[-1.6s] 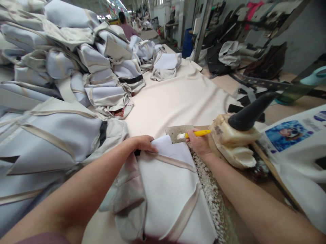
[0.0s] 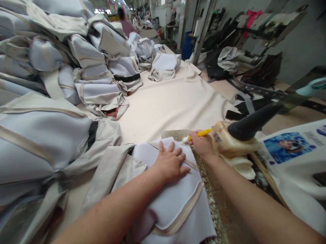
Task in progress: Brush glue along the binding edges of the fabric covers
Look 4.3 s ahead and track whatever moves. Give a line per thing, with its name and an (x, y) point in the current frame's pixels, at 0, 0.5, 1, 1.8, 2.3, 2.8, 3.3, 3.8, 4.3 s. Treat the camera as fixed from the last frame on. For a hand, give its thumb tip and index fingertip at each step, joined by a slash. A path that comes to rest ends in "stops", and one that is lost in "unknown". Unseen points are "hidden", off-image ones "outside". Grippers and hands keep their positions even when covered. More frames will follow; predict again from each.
yellow-handled glue brush: (198, 135) (198, 133) (203, 142) (213, 169) (222, 169) (217, 166) (231, 188) (239, 228) (244, 238)
left hand: (191, 170)/(187, 158) (190, 170)/(187, 159) (192, 177)/(191, 167) (191, 192)/(193, 178) (192, 192)/(192, 180) (192, 192)/(192, 180) (194, 222)/(194, 207) (194, 219)/(194, 205) outside/(197, 226)
right hand: (193, 134)/(192, 141) (194, 133)/(192, 140) (195, 140)/(195, 147) (206, 163)/(205, 171) (210, 165)/(210, 173) (207, 164)/(206, 173) (217, 182)/(216, 190) (223, 215)/(223, 230) (225, 219)/(225, 231)

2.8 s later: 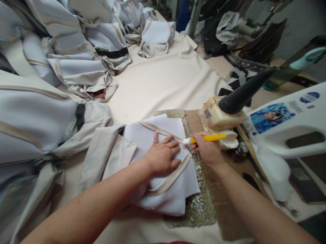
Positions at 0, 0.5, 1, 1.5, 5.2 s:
yellow-handled glue brush: (204, 139) (213, 155) (217, 183) (219, 188) hidden
white fabric cover with beige binding: (144, 163) (144, 163) (144, 163) (144, 163) outside
stack of white and grey fabric covers: (36, 136) (36, 136) (36, 136) (36, 136) outside
left hand: (181, 162)/(181, 153) (181, 184)/(182, 173) (181, 182)/(182, 172) (178, 209)/(184, 187) (3, 177)/(3, 168)
right hand: (196, 138)/(194, 145) (203, 152)/(201, 159) (205, 177)/(205, 188) (207, 179)/(206, 188) unknown

